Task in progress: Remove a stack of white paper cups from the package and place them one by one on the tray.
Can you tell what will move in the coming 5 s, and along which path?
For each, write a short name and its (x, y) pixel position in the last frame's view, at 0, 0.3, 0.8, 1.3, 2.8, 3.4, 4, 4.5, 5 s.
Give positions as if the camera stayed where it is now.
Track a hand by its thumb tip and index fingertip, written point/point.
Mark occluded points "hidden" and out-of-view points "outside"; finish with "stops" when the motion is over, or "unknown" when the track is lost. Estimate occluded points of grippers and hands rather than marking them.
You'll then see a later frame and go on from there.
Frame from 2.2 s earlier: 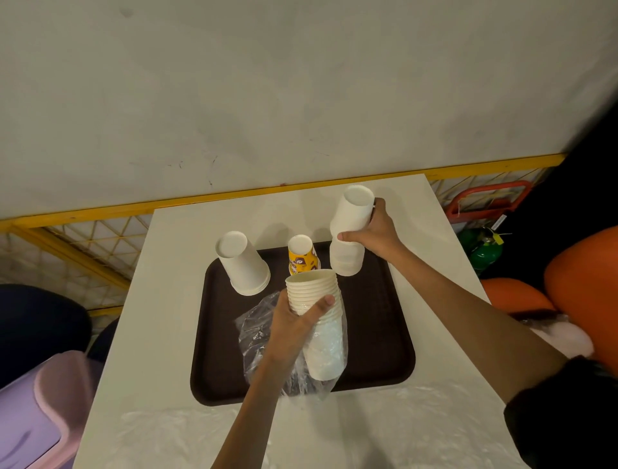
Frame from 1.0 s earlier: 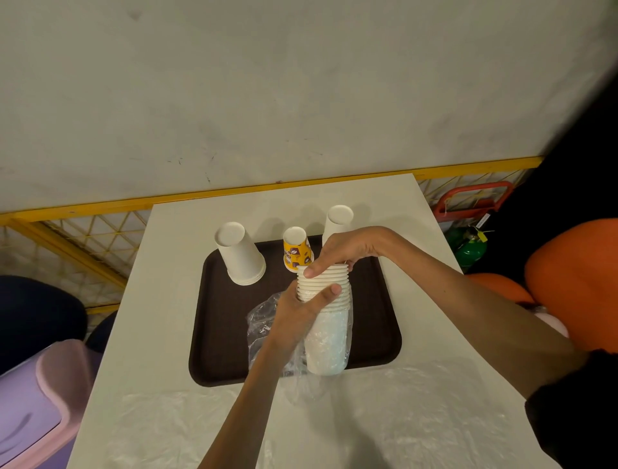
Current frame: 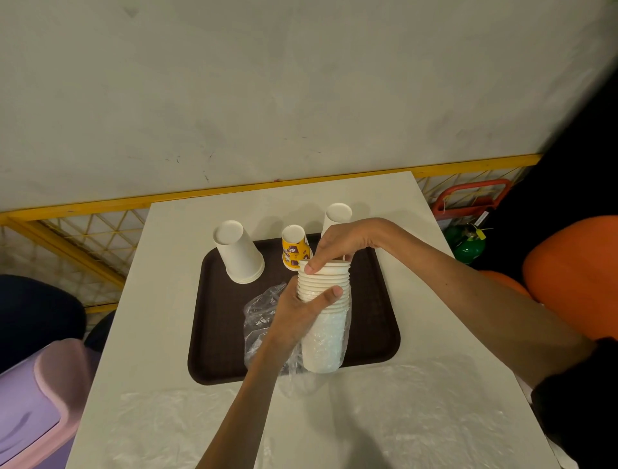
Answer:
stack of white paper cups: (323, 317) (319, 324) (313, 296) (304, 302) (330, 322) (330, 326) (311, 297) (310, 295) (316, 296)
clear plastic cup sleeve: (292, 336) (287, 335) (291, 323) (278, 322) (295, 344) (295, 344) (288, 329) (283, 322) (287, 319)
white paper cup: (324, 266) (323, 254) (342, 224) (342, 198) (336, 218) (336, 218) (336, 218) (336, 218) hidden
white paper cup: hidden hidden hidden hidden (331, 276) (329, 273) (331, 235) (345, 179) (334, 207)
left hand: (340, 289)/(323, 271) (344, 293)/(319, 278) (324, 265)/(301, 255) (316, 275)/(296, 261) (351, 299)/(325, 281) (353, 302)/(327, 283) (327, 269)/(297, 259) (329, 269)/(300, 259) (331, 275)/(307, 260)
right hand: (303, 267)/(310, 265) (306, 238)/(315, 239) (344, 246)/(336, 229) (328, 219)/(352, 189) (310, 267)/(319, 267) (308, 259)/(319, 258) (346, 235)/(335, 231) (335, 206)/(362, 179) (337, 194)/(366, 166)

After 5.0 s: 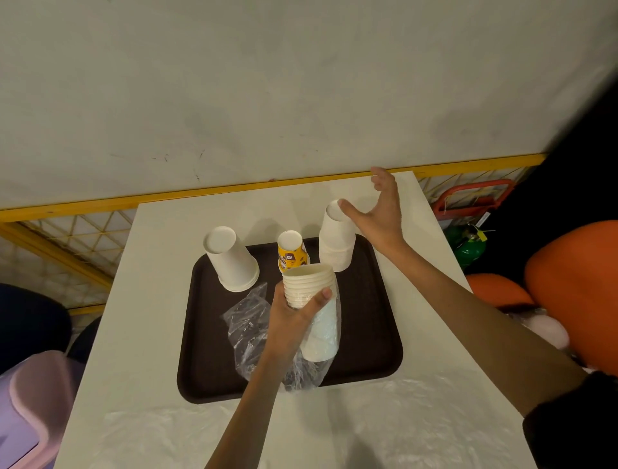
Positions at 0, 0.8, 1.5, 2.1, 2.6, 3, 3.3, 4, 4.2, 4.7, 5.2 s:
stack of white paper cups: (315, 312) (324, 327) (324, 337) (312, 314) (306, 311) (311, 311) (318, 317) (327, 318) (330, 316) (335, 323) (333, 329)
clear plastic cup sleeve: (284, 338) (290, 354) (290, 356) (288, 349) (280, 341) (281, 338) (289, 341) (299, 347) (308, 356) (315, 359) (311, 362)
white paper cup: hidden (323, 292) (325, 295) (332, 266) (356, 178) (343, 209) (341, 228) stops
left hand: (332, 291)/(305, 271) (338, 298)/(322, 281) (349, 304)/(324, 284) (323, 284)/(300, 268) (317, 284)/(294, 269) (323, 285)/(300, 270) (333, 291)/(312, 273) (345, 308)/(329, 282) (349, 300)/(331, 285) (350, 329)/(340, 311) (348, 296)/(336, 288)
right hand: (337, 200)/(368, 169) (302, 279)/(308, 276) (303, 265)/(312, 266) (350, 239)/(335, 237) (343, 200)/(364, 175) (330, 229)/(359, 196) (330, 196)/(355, 161) (307, 270)/(313, 272) (312, 267)/(319, 269) (317, 269)/(324, 268) (320, 272)/(321, 268)

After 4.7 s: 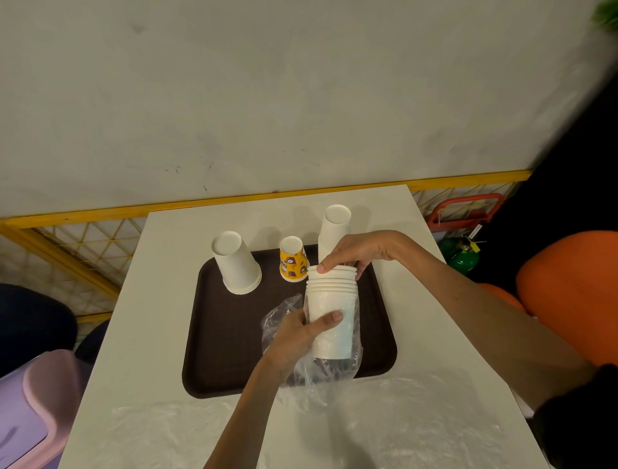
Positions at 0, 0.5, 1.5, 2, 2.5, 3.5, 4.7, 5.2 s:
stack of white paper cups: (331, 315) (330, 321) (326, 314) (313, 295) (308, 292) (320, 299) (329, 299) (330, 300)
clear plastic cup sleeve: (313, 348) (309, 350) (296, 337) (295, 335) (291, 331) (297, 332) (305, 352) (306, 353)
white paper cup: (332, 271) (333, 275) (339, 263) (346, 241) (349, 181) (330, 216) stops
white paper cup: hidden hidden hidden hidden hidden (315, 265) (328, 264) (331, 263)
left hand: (344, 319)/(337, 307) (343, 289)/(333, 285) (343, 318)/(317, 285) (339, 296)/(305, 270) (330, 289)/(299, 271) (335, 299)/(319, 279) (347, 298)/(328, 280) (347, 301)/(329, 278)
right hand: (316, 267)/(322, 268) (318, 269)/(320, 267) (330, 250)/(327, 246) (353, 250)/(341, 238) (336, 204)/(360, 179) (304, 265)/(306, 264) (319, 269)/(319, 268) (318, 263)/(323, 267)

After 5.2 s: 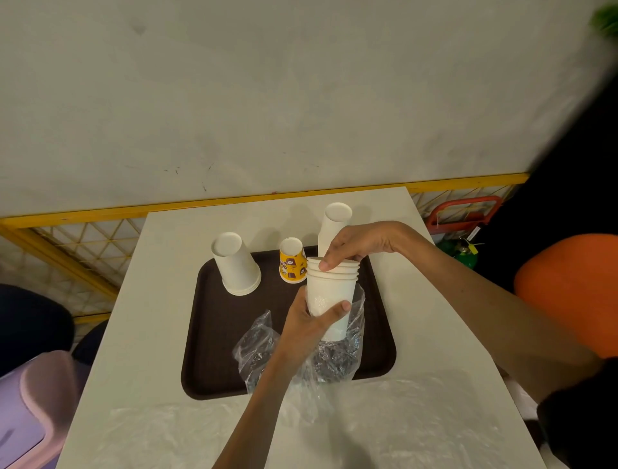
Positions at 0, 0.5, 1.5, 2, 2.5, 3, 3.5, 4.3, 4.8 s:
stack of white paper cups: (331, 302) (313, 297) (302, 282) (316, 283) hidden hidden hidden hidden hidden
clear plastic cup sleeve: (307, 355) (297, 354) (292, 343) (298, 341) (297, 342) (306, 337) (306, 331) (305, 322) (321, 319)
white paper cup: (333, 265) (334, 242) (339, 205) (339, 213) (339, 213) (339, 213) (339, 213) hidden hidden
white paper cup: hidden hidden hidden hidden (323, 266) (334, 265) (354, 176) (336, 218) (336, 221)
left hand: (348, 303)/(330, 280) (331, 296)/(311, 277) (321, 280)/(299, 266) (337, 287)/(318, 268) (332, 293)/(316, 273) (326, 281)/(318, 265) (327, 281)/(319, 269) (320, 267)/(312, 260) (289, 226)/(291, 238)
right hand: (319, 264)/(324, 268) (337, 226)/(332, 225) (326, 227)/(350, 195) (302, 244)/(303, 229) (313, 240)/(310, 232) (349, 266)/(339, 257) (341, 196)/(358, 173) (340, 212)/(349, 204) (325, 287)/(317, 279)

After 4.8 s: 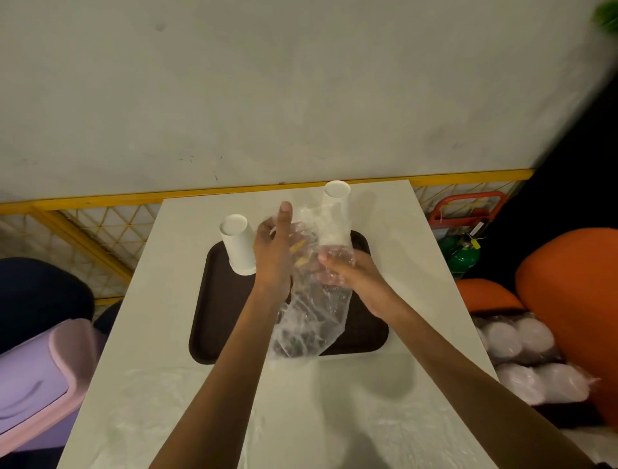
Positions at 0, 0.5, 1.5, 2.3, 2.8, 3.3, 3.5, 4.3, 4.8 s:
clear plastic cup sleeve: (314, 285) (310, 296) (265, 343) (269, 344) (254, 346) (263, 365) (265, 364) (251, 347) (261, 341)
left hand: (287, 198)/(291, 214) (305, 281)/(305, 282) (256, 334)/(263, 351) (225, 340)/(225, 341) (212, 309)/(204, 316) (196, 279)/(198, 309) (182, 276)/(195, 301) (189, 273)/(190, 286) (167, 263)/(184, 266)
right hand: (318, 256)/(312, 251) (332, 268)/(321, 258) (284, 355)/(282, 347) (309, 342)/(338, 310) (301, 313)/(307, 305) (289, 243)/(300, 258) (281, 236)/(286, 232) (279, 263)/(269, 268) (277, 260)/(287, 281)

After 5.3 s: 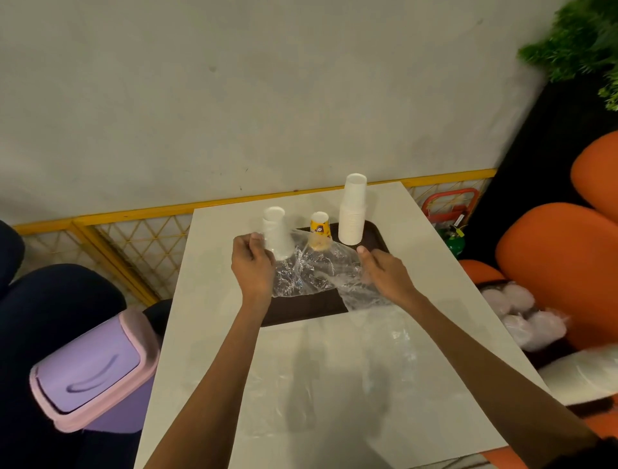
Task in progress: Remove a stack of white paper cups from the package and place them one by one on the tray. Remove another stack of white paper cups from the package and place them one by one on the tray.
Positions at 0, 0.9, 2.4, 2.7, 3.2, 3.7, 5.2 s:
clear plastic cup sleeve: (343, 280) (354, 300) (356, 332) (355, 332) (358, 336) (373, 346) (386, 337)
left hand: (253, 233)/(261, 240) (247, 298)/(251, 304) (249, 337)/(254, 347) (254, 356)/(261, 370) (266, 364)/(259, 349) (297, 359)/(288, 346) (368, 341)/(344, 330)
right hand: (359, 248)/(368, 271) (368, 269)/(382, 278) (316, 323)/(323, 322) (316, 318)/(322, 317) (305, 338)/(306, 328) (310, 357)/(307, 339) (439, 296)/(441, 317)

